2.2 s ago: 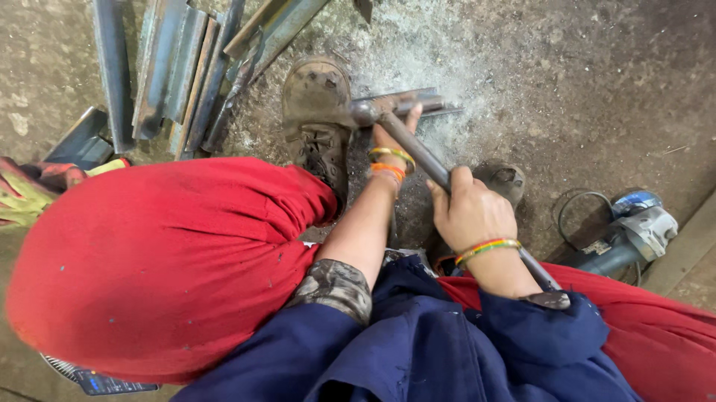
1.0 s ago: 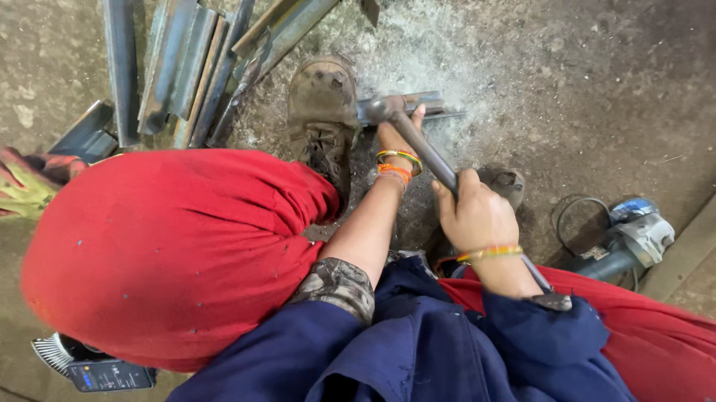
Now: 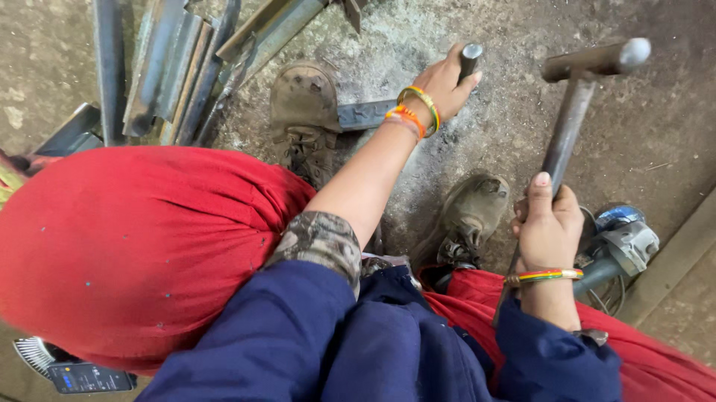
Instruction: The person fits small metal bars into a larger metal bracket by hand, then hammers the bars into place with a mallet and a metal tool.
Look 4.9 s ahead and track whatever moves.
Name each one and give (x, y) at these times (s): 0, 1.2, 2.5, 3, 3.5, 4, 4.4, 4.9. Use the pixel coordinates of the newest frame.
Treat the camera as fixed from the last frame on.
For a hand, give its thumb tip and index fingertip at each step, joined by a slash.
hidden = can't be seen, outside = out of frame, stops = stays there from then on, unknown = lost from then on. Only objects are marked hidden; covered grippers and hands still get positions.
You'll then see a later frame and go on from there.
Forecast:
steel hammer with metal handle: (559, 151) (545, 124) (538, 120) (513, 125) (544, 122) (529, 118) (515, 124) (518, 127)
steel chisel: (468, 65) (465, 66) (477, 38) (477, 65) (467, 47) (465, 52) (460, 59) (442, 62)
left hand: (477, 74)/(465, 51) (471, 78)/(457, 57) (486, 49)/(464, 31) (486, 75)/(473, 56) (474, 58)/(455, 36) (473, 66)/(456, 46) (469, 72)/(452, 49) (453, 72)/(436, 53)
right hand: (543, 176)/(532, 192) (522, 153)/(525, 173) (526, 145)/(517, 174) (504, 140)/(515, 165) (535, 142)/(523, 169) (518, 139)/(516, 163) (506, 144)/(511, 165) (512, 145)/(501, 170)

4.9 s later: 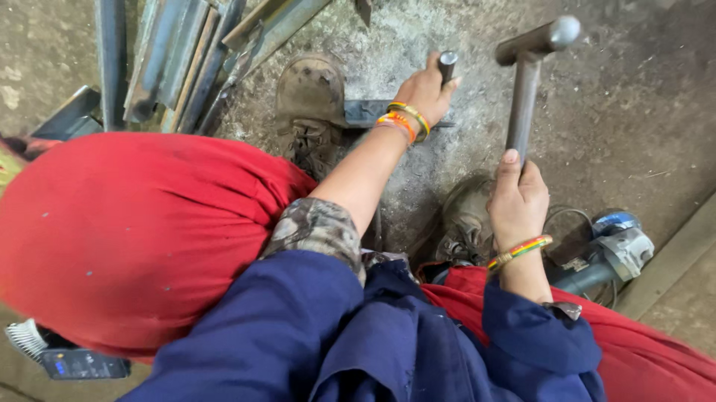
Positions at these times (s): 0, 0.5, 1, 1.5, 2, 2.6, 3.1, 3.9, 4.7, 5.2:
steel hammer with metal handle: (519, 134) (551, 127) (544, 120) (494, 134) (501, 137) (528, 132) (566, 122) (492, 142) (537, 126) (527, 112)
steel chisel: (445, 70) (462, 71) (444, 60) (463, 87) (450, 83) (472, 84) (457, 74) (459, 89) (437, 59) (461, 65)
left hand: (455, 80)/(439, 61) (469, 85)/(453, 57) (458, 70)/(439, 49) (469, 97)/(460, 72) (460, 91)/(447, 70) (476, 98)/(462, 80) (469, 88)/(454, 69) (465, 102)/(455, 80) (453, 58)/(431, 35) (466, 79)/(451, 53)
right hand: (513, 152)/(501, 176) (526, 151)/(522, 167) (533, 147)/(518, 171) (491, 152)/(497, 177) (497, 158)/(492, 181) (514, 160)/(517, 180) (553, 154)/(535, 176) (499, 159)/(500, 178) (536, 151)/(515, 177) (516, 133)/(512, 158)

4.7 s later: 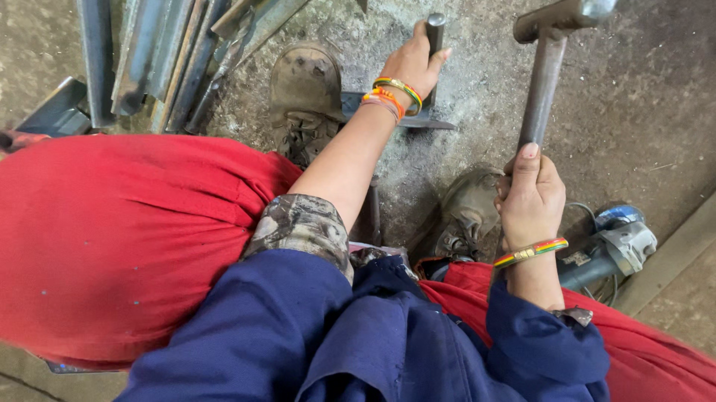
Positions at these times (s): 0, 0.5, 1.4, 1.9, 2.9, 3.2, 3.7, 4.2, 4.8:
steel hammer with metal handle: (534, 123) (524, 109) (523, 106) (515, 114) (507, 117) (490, 124) (430, 160) (412, 172) (456, 141)
steel chisel: (433, 54) (458, 60) (397, 76) (388, 84) (394, 95) (399, 93) (411, 104) (407, 107) (354, 107)
left hand: (449, 53)/(427, 29) (462, 75)/(448, 48) (405, 60)/(383, 56) (393, 72)/(369, 70) (401, 87)/(376, 86) (409, 89)/(389, 82) (413, 98)/(395, 95) (415, 104)/(397, 97) (356, 96)/(340, 99)
right hand: (532, 148)/(511, 174) (513, 130)/(508, 155) (523, 122)/(504, 150) (516, 133)/(498, 162) (508, 139)/(494, 168) (482, 147)/(491, 173) (432, 177)/(453, 188) (412, 187)/(435, 195) (450, 150)/(453, 166)

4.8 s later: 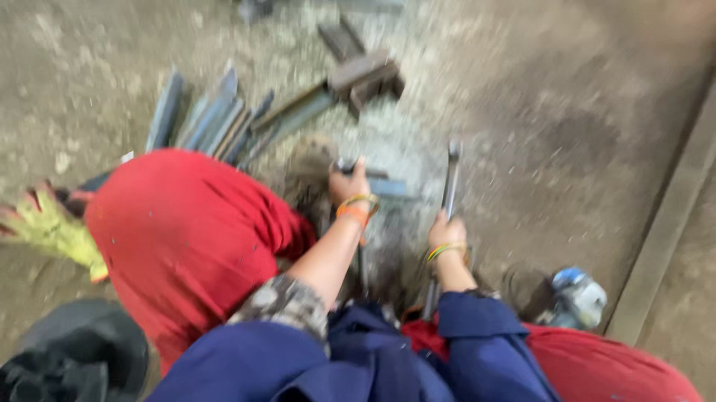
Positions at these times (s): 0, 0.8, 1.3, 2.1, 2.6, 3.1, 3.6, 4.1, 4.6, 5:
steel hammer with metal handle: (447, 207) (468, 213) stops
steel chisel: (361, 170) (396, 159) (384, 183) (388, 198) (403, 190) (407, 201) (411, 205) (411, 195) (407, 173) (438, 205)
blue-grey angle iron piece: (383, 188) (399, 233) (418, 194) (411, 102) (359, 98) (369, 85) (406, 122) (447, 198) stops
left hand: (363, 161)/(351, 163) (396, 119)/(388, 122) (407, 171)/(380, 168) (388, 210)/(377, 191) (387, 202)/(388, 182) (388, 207)/(391, 191) (398, 214)/(399, 195) (413, 211)/(404, 193) (424, 171)/(403, 159) (451, 202)/(438, 193)
right hand: (440, 209)/(444, 225) (406, 187)/(395, 202) (406, 166)/(395, 182) (448, 136)/(462, 137) (400, 152)/(404, 147) (400, 141)/(403, 138) (411, 169)/(407, 165) (440, 194)/(448, 188) (447, 207)/(452, 196) (415, 218)/(424, 188)

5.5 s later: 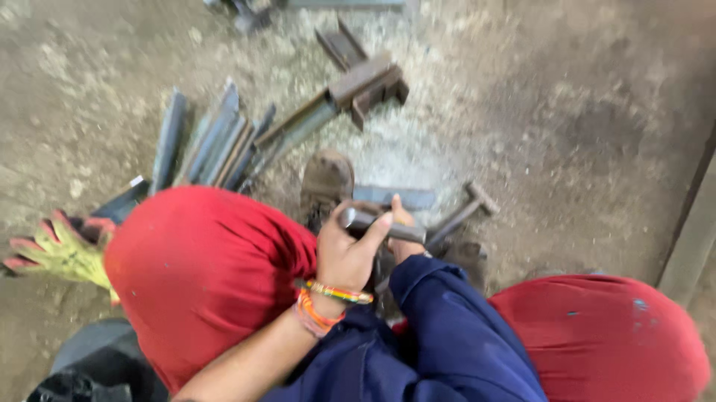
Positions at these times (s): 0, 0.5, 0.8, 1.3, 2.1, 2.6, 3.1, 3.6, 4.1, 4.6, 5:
steel hammer with metal handle: (447, 226) (447, 226) (447, 226) (447, 226) (439, 216) (476, 178) (396, 203) (391, 210) (375, 216) (388, 216) (388, 217)
steel chisel: (383, 226) (385, 235) (392, 192) (397, 177) (377, 181) (386, 178) (394, 180) stops
blue-grey angle iron piece: (386, 198) (395, 212) (412, 169) (410, 170) (396, 179) stops
left hand: (388, 216)/(379, 212) (375, 222)/(368, 219) (383, 182)/(375, 181) (391, 168)/(383, 167) (379, 175)/(370, 175) (390, 173)/(381, 170) (397, 177)/(388, 173) stops
right hand: (394, 217)/(400, 196) (393, 193)/(403, 182) (403, 204)/(412, 200) (397, 207)/(405, 210) (424, 220)/(432, 224) (465, 183)/(470, 188) (398, 213)/(413, 203) (387, 222)/(403, 219) (382, 231)/(399, 226) (388, 227)/(407, 226) (388, 227)/(405, 227)

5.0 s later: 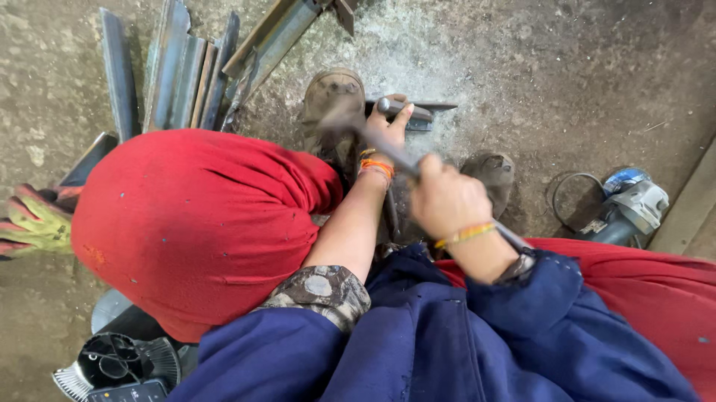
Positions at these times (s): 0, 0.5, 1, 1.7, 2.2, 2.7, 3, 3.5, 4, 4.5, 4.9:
steel hammer with metal handle: (408, 165) (428, 159) (392, 173) (419, 161) (435, 159) (477, 134) (500, 162) (491, 157) (491, 157) (491, 157) (470, 144)
steel chisel: (405, 109) (410, 113) (402, 114) (413, 112) (405, 114) (402, 128) (388, 158) (379, 163) (384, 167) (381, 167) (381, 147)
blue-grey angle iron piece: (417, 115) (417, 115) (417, 115) (417, 115) (417, 115) (417, 115) (417, 115) (399, 139) (366, 137) (361, 126) (366, 105)
left hand: (409, 107)/(401, 98) (409, 110)/(401, 102) (402, 109)/(397, 104) (418, 110)/(409, 101) (416, 114)/(407, 110) (394, 110)/(388, 120) (380, 130)/(373, 140) (390, 161)/(375, 160) (397, 172)/(380, 169) (394, 171)/(380, 168) (393, 140)/(379, 147)
right hand: (409, 178)/(430, 174) (422, 171)/(446, 172) (384, 187)/(410, 181) (413, 177)/(437, 175) (426, 174)/(451, 176) (463, 141)/(475, 154) (484, 162)/(496, 161) (425, 130)/(419, 123) (381, 126)/(376, 124) (377, 118)/(372, 110) (460, 116)/(481, 104)

